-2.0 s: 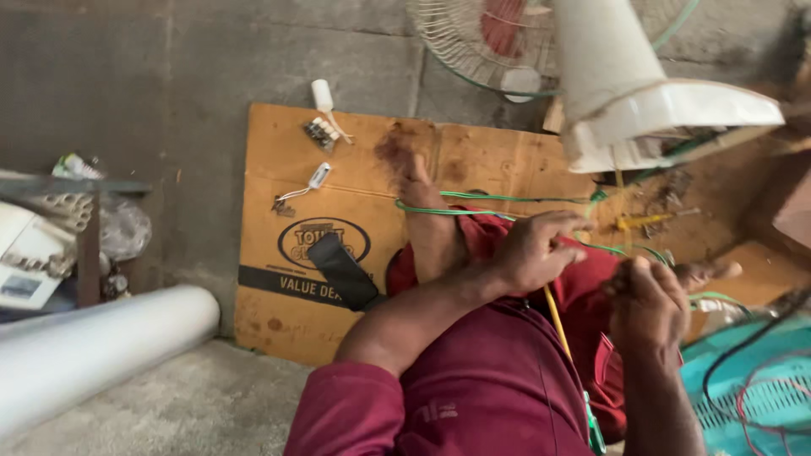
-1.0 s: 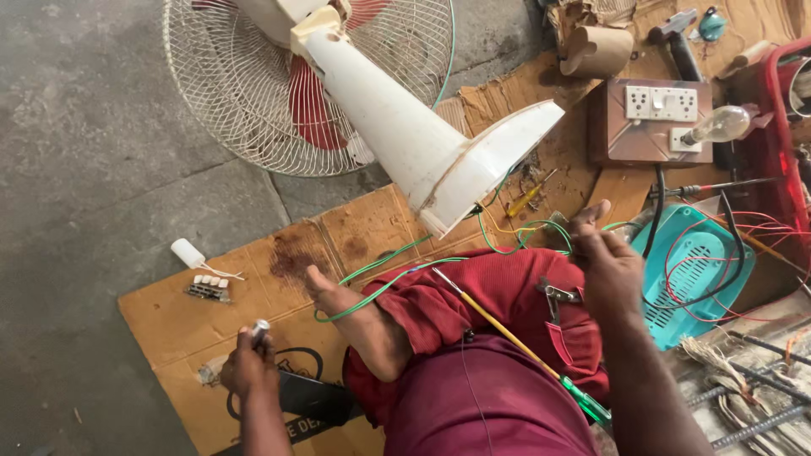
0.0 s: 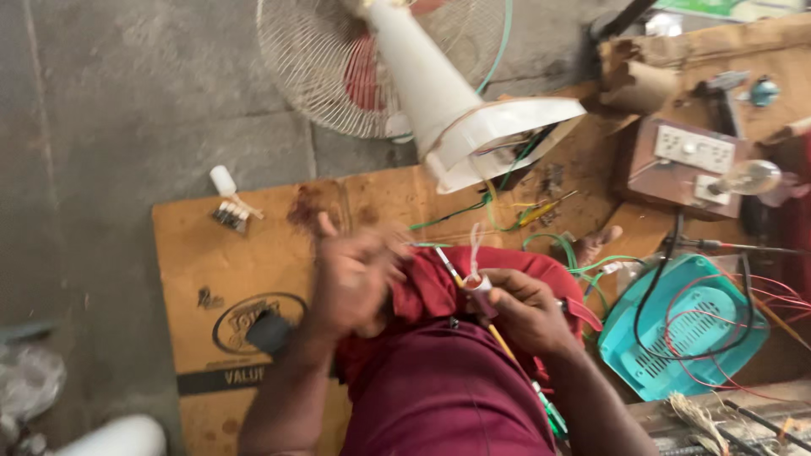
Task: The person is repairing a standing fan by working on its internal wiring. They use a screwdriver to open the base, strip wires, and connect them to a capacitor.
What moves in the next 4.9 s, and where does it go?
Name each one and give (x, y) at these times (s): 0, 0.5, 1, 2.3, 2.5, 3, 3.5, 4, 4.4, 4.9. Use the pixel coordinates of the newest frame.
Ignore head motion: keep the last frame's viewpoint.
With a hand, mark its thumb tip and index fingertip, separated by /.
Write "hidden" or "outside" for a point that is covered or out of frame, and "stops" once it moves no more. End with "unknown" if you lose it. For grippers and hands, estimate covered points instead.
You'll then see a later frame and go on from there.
small silver capacitor with white leads: (480, 294) (492, 283) (492, 286) (450, 247) (448, 247) (452, 248) (470, 251) (483, 255) stops
red-handled wire stripper: (577, 308) (577, 308) (577, 308) (543, 297) (568, 287) (539, 298) (528, 272) (518, 264) stops
left hand: (398, 248)/(398, 241) (480, 260)/(486, 243) (465, 259)/(466, 254) (469, 235)/(473, 237) (467, 235)/(472, 237) (471, 238)/(477, 237) (491, 247)/(495, 243) (502, 253)/(507, 250) (505, 254)/(509, 252) (509, 254)/(512, 249)
right hand: (496, 296)/(475, 284) (496, 289)/(477, 273) (507, 277)/(475, 267) (554, 318)/(568, 303) (579, 314)/(588, 309) (538, 315)/(539, 283) (514, 288)/(522, 256) (503, 291)/(520, 245) (516, 282)/(521, 250) (511, 275)/(519, 252)

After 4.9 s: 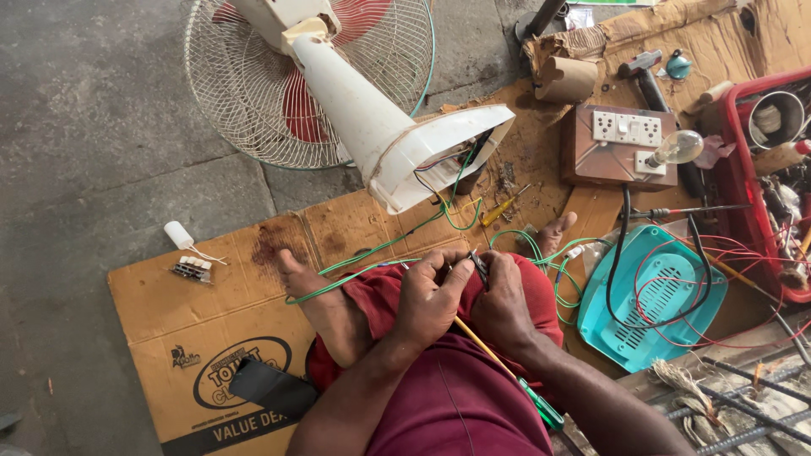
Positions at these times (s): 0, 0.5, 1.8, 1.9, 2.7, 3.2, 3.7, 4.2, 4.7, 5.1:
small silver capacitor with white leads: (444, 271) (451, 249) (436, 265) (437, 265) (443, 271) (437, 265) (430, 263) stops
red-handled wire stripper: (482, 270) (516, 265) (503, 327) stops
left hand: (470, 264)/(473, 258) (466, 249)/(432, 267) (460, 253)/(457, 248) (460, 253)/(458, 248) (470, 259)/(466, 258) (467, 254)/(473, 255) (451, 255)/(457, 252) stops
right hand: (479, 282)/(482, 259) (499, 283)/(503, 253) (483, 257)/(481, 245) (482, 256)/(483, 244) (483, 254)/(486, 243) (477, 256)/(494, 245) (469, 250)/(469, 239) (472, 264)/(476, 249) (479, 250)/(473, 259) (472, 272)/(475, 256)

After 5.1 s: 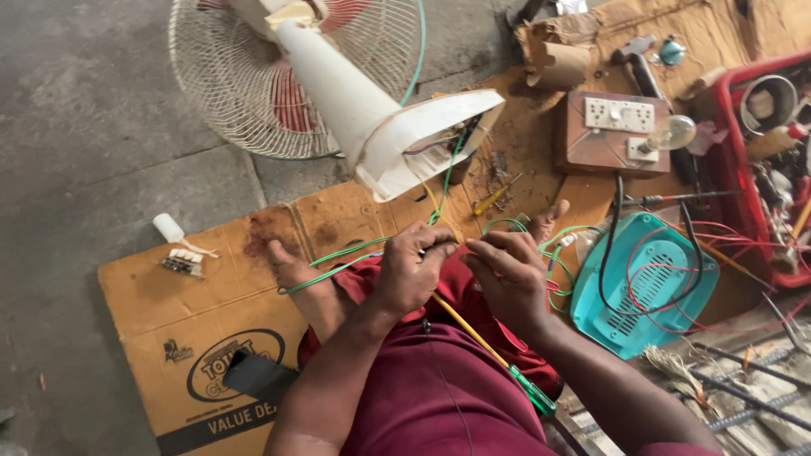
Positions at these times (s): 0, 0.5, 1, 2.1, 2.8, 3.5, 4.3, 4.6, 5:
small silver capacitor with white leads: (424, 252) (402, 262) (393, 275) (390, 274) (401, 272) (411, 264) (438, 253) (447, 245) (437, 231)
yellow fan wire: (436, 205) (425, 213) (420, 208) (435, 237) (425, 212) (426, 206) (432, 205) stops
left hand: (450, 247)/(453, 241) (430, 258)/(434, 251) (425, 264)/(430, 260) (429, 263)/(435, 266) (432, 271)/(435, 263) (437, 265)/(437, 257) (439, 261)/(442, 252) (440, 260)/(444, 251) (450, 253)/(454, 247)
right hand: (466, 258)/(469, 243) (462, 253)/(453, 247) (443, 268)/(444, 259) (446, 267)/(447, 263) (453, 252)/(437, 247) (450, 252)/(440, 258) (459, 260)/(457, 243) (463, 261)/(464, 246) (464, 248)/(466, 260)

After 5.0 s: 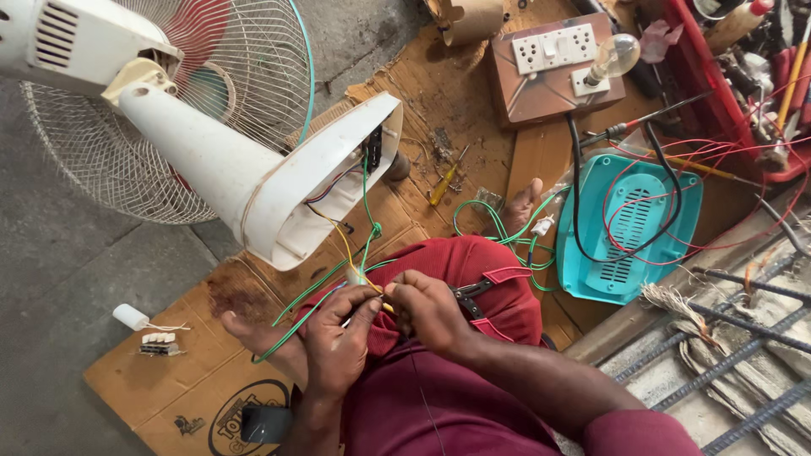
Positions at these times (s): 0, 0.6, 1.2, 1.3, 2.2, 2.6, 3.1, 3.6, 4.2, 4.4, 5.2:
small silver capacitor with white leads: (356, 279) (382, 330) (346, 328) (344, 329) (337, 332) (339, 329) (338, 321) (357, 309) (369, 277) (378, 268) (394, 251)
red-handled wire stripper: (479, 294) (479, 294) (479, 294) (479, 294) (479, 294) (479, 294) (479, 294) (463, 303) (467, 296) (476, 282) (444, 246)
yellow fan wire: (347, 250) (350, 258) (344, 264) (344, 262) (338, 267) (339, 259) (334, 259) (340, 257) (345, 240) (356, 236) (372, 219)
left hand: (374, 303)/(376, 295) (371, 307)/(375, 299) (369, 312)/(372, 303) (367, 314)/(368, 304) (364, 315)/(374, 307) (361, 316)/(365, 305) (363, 309)/(371, 302) (374, 286)/(381, 293) (388, 255)/(396, 254) (399, 249)/(409, 247) (419, 239)/(424, 240)
right hand: (393, 286)/(398, 298) (389, 284)/(391, 301) (390, 307)/(389, 299) (393, 301)/(390, 303) (393, 319)/(390, 300) (395, 286)/(391, 293) (405, 275)/(401, 292) (478, 301)/(480, 295) (461, 321)/(458, 282) (458, 311)/(460, 271) (434, 272)/(446, 234)

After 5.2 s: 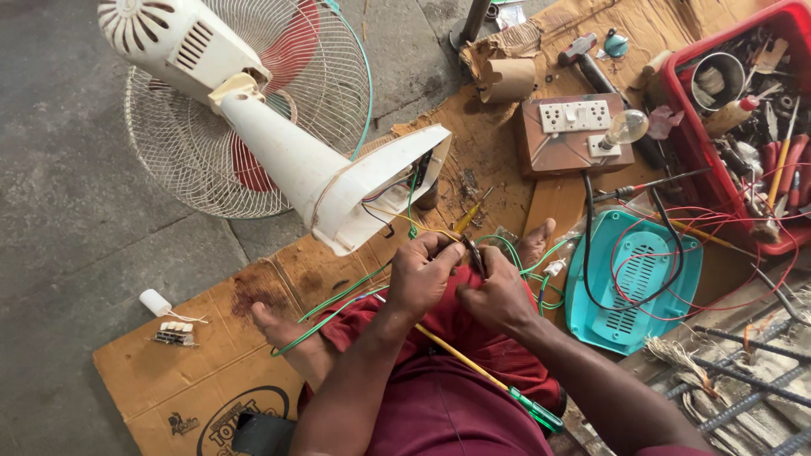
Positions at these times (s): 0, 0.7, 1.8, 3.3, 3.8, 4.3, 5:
small silver capacitor with white leads: (435, 255) (417, 262) (383, 302) (419, 323) (373, 297) (353, 289) (372, 279)
red-handled wire stripper: (476, 258) (489, 296) (502, 290) stops
yellow fan wire: (418, 224) (403, 229) (393, 243) (388, 250) (345, 257) (325, 264) (336, 252)
left hand: (459, 245)/(462, 248) (442, 247)/(447, 247) (409, 297)/(413, 289) (401, 304)/(408, 299) (351, 306)/(352, 298) (358, 269)/(360, 263) (377, 252)/(380, 248)
right hand: (464, 284)/(477, 252) (465, 323)/(510, 265) (437, 273)/(436, 280) (410, 294)/(407, 296) (448, 269)/(441, 264) (575, 247)/(580, 251) (590, 248)/(595, 249)

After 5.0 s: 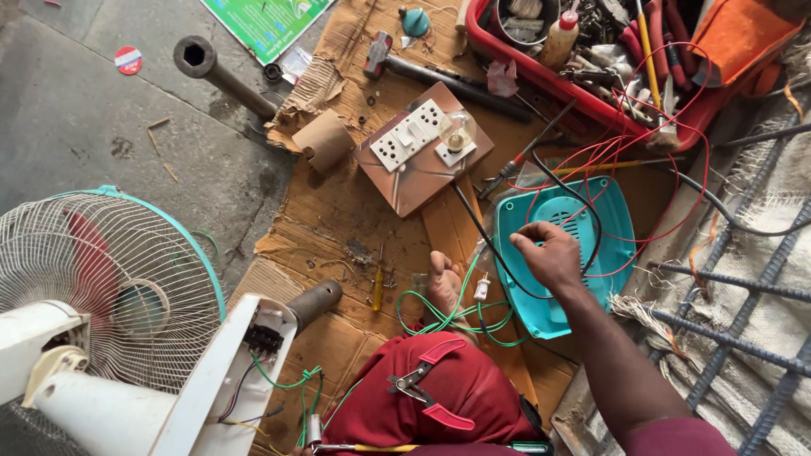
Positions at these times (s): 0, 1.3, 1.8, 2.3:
small silver capacitor with white leads: (314, 429) (301, 417) hidden hidden
left hand: (304, 402)/(309, 386) (280, 384)/(294, 366) (300, 311)/(312, 300) unknown
right hand: (511, 238)/(519, 231) (486, 267)/(483, 254) (616, 124)/(626, 135) (677, 63)/(752, 61)

